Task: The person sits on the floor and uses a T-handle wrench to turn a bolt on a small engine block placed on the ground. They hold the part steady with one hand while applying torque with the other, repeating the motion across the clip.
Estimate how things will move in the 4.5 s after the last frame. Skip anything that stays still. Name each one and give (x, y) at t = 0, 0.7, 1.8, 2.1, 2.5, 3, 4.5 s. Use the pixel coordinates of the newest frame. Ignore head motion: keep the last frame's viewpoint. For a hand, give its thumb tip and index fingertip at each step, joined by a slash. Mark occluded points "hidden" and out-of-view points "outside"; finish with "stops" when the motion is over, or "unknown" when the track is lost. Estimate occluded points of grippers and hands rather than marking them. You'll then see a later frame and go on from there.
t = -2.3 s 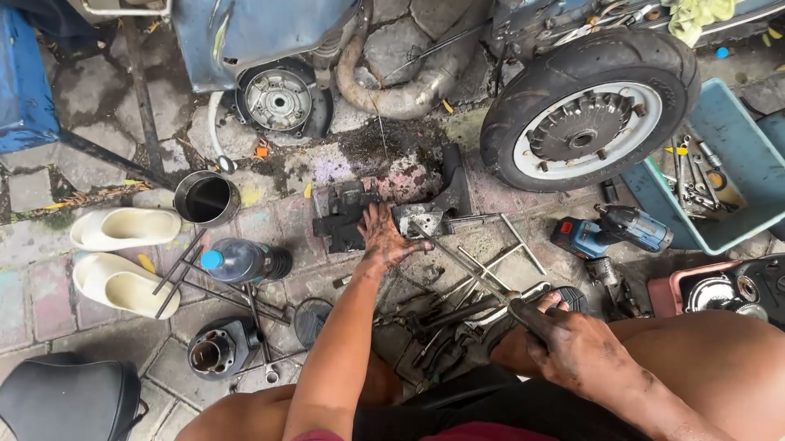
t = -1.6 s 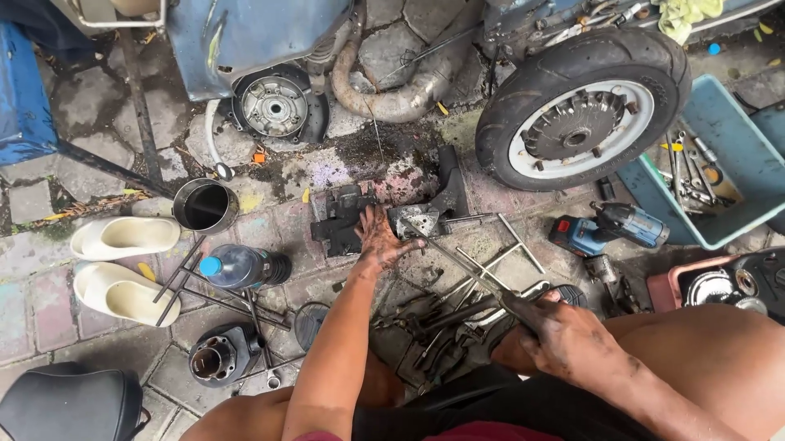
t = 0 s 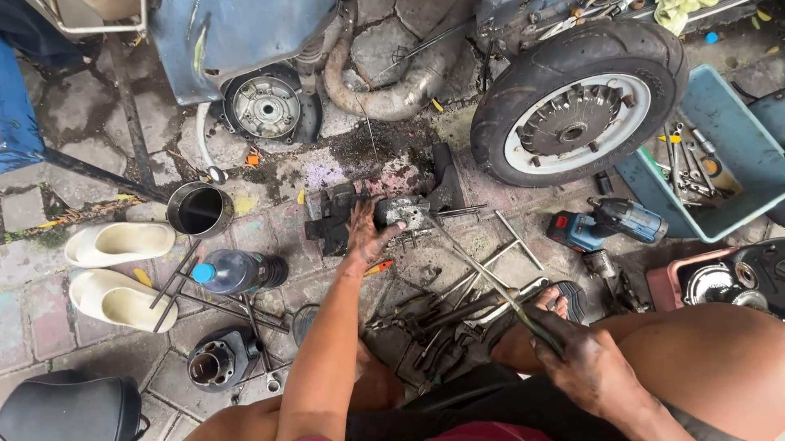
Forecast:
long screwdriver with dark handle: (505, 295) (483, 295) (508, 321) (504, 311) (492, 311) (494, 307) (497, 305)
left hand: (405, 226)/(378, 193) (388, 202)/(387, 188) (382, 258)/(373, 199) (424, 254)/(390, 202) (418, 244)/(379, 204) (412, 253)/(386, 205) (427, 246)/(388, 205)
right hand: (545, 348)/(527, 327) (519, 341)/(506, 309) (543, 363)/(528, 329) (540, 364)/(527, 324) (529, 363)/(516, 328) (534, 360)/(517, 323) (539, 358)/(520, 322)

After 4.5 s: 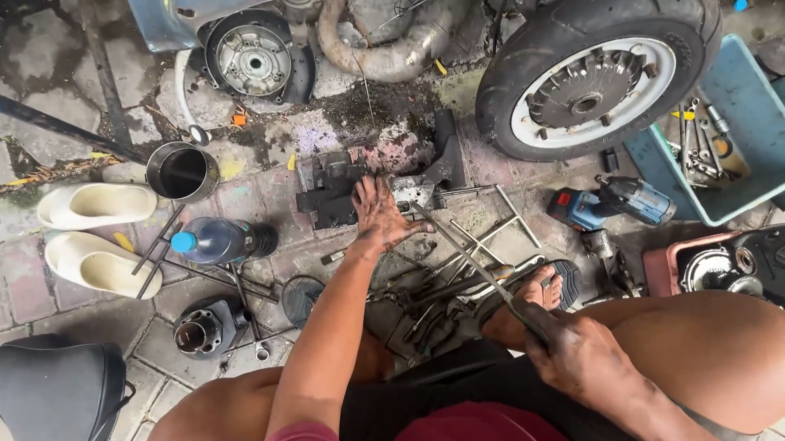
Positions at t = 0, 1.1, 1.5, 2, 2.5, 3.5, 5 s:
long screwdriver with dark handle: (494, 284) (501, 278) (497, 251) (500, 255) (496, 272) (483, 257) (492, 287)
left hand: (422, 218)/(382, 172) (431, 223)/(380, 171) (424, 215)/(369, 209) (392, 204)/(396, 194) (405, 216)/(417, 210) (403, 191)/(413, 187) (421, 214)/(428, 212)
right hand: (535, 341)/(518, 303) (542, 331)/(527, 290) (566, 303)/(539, 286) (549, 305)/(524, 268) (542, 327)/(519, 285) (532, 315)/(509, 274) (530, 346)/(518, 305)

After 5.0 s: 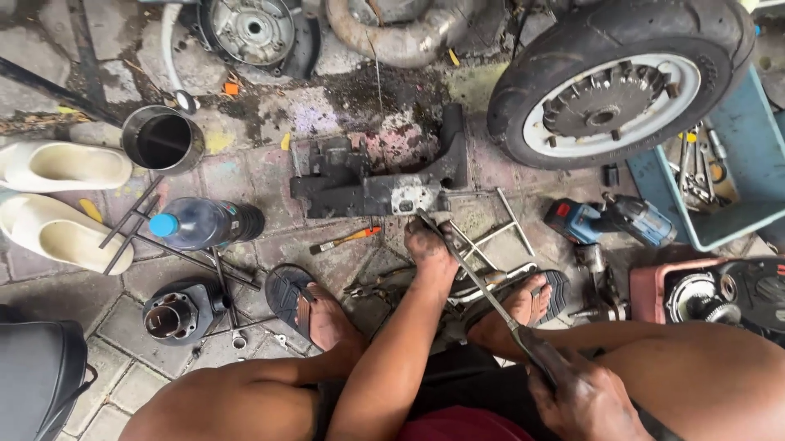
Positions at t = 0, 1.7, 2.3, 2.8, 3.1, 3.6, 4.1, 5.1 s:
long screwdriver with dark handle: (495, 304) (503, 279) (503, 296) (505, 303) (499, 300) (502, 298) (512, 298) (512, 296)
left hand: (424, 217)/(433, 216) (416, 210)/(371, 161) (427, 215)/(400, 160) stops
right hand: (530, 369)/(521, 326) (540, 342)/(525, 298) (545, 361)/(527, 313) (545, 368)/(526, 325) (540, 365)/(527, 325) (536, 362)/(524, 322) (546, 354)/(530, 318) (554, 358)/(530, 312)

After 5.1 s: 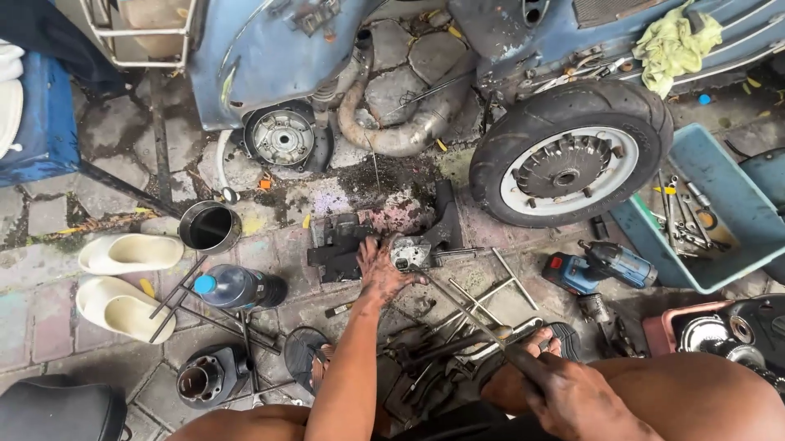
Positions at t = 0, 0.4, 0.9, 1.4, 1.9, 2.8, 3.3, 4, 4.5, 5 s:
left hand: (421, 272)/(394, 229) (423, 270)/(395, 229) (409, 259)/(398, 228) (410, 261)/(392, 227) (420, 275)/(394, 226) (422, 272)/(390, 228) (424, 271)/(396, 229) (419, 269)/(397, 228) (422, 271)/(396, 230) (405, 264)/(398, 228)

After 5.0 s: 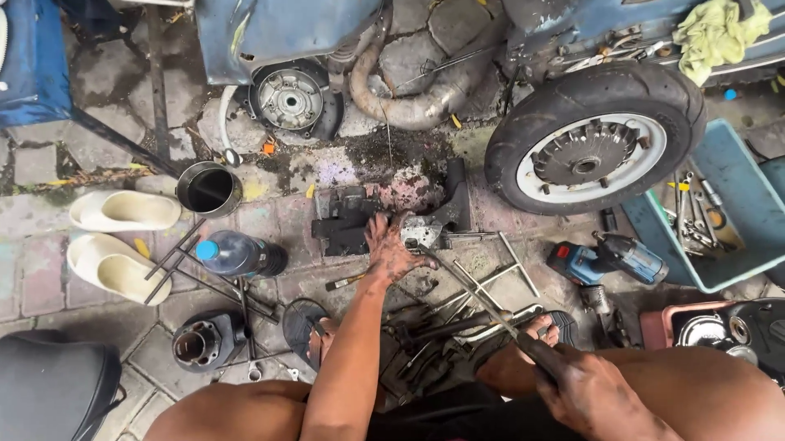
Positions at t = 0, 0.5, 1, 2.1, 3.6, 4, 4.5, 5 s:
left hand: (416, 250)/(409, 213) (433, 254)/(406, 210) (434, 257)/(407, 212) (431, 253)/(405, 211) (434, 254)/(409, 209) (433, 255)/(408, 210) (426, 247)/(410, 213) (433, 255)/(407, 210)

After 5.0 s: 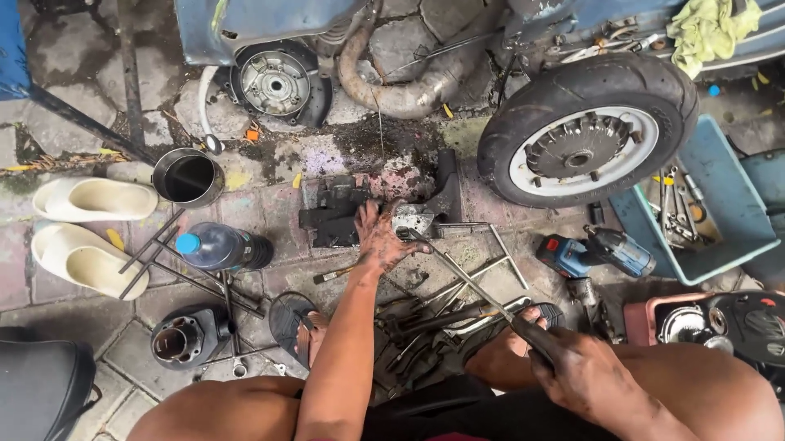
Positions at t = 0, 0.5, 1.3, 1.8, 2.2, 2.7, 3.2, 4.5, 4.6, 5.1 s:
long screwdriver with dark handle: (495, 305) (496, 307) (493, 318) (498, 308) (493, 311) (486, 324) (485, 318) (484, 324) stops
right hand: (541, 360)/(517, 324) (539, 364)/(516, 324) (524, 373)/(511, 333) (534, 364)/(513, 322) (531, 373)/(515, 331) (511, 380)/(501, 341) (511, 382)/(498, 347) (516, 388)/(498, 354) (513, 384)/(496, 343) (513, 373)/(500, 359)

